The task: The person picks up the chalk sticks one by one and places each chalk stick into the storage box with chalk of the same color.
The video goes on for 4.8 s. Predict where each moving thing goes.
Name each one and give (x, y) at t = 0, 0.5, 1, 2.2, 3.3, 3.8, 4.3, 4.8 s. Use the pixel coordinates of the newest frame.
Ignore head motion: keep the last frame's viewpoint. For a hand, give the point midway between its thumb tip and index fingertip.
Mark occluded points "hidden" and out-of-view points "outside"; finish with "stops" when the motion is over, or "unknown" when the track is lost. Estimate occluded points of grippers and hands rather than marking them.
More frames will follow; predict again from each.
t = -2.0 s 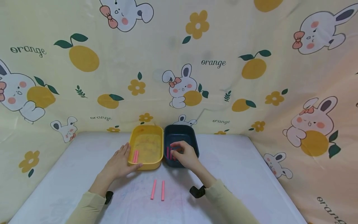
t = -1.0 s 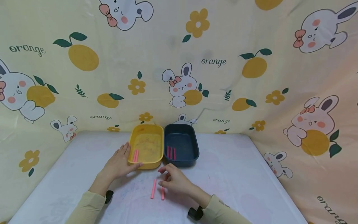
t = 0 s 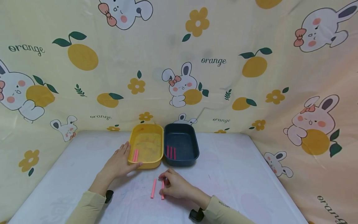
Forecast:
pink chalk stick: (163, 190) (163, 190) (162, 189) (159, 176) (149, 155) (145, 152) (142, 154) (140, 157)
right hand: (163, 186) (162, 186) (162, 185) (161, 168) (152, 148) (149, 144) (145, 148) (143, 150)

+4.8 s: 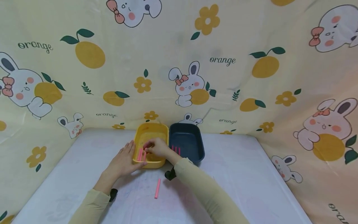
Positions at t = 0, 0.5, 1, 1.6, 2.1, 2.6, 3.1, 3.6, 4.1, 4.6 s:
right hand: (148, 149) (148, 149) (147, 151) (146, 152) (146, 148) (146, 145) (150, 143) (155, 154) (158, 171) (161, 180)

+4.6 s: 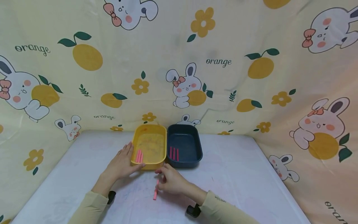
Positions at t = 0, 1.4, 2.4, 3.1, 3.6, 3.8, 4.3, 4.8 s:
pink chalk stick: (156, 190) (155, 190) (154, 190) (155, 180) (156, 167) (156, 163) (156, 154) (151, 153)
right hand: (159, 181) (156, 187) (153, 187) (155, 174) (157, 161) (158, 156) (160, 147) (153, 147)

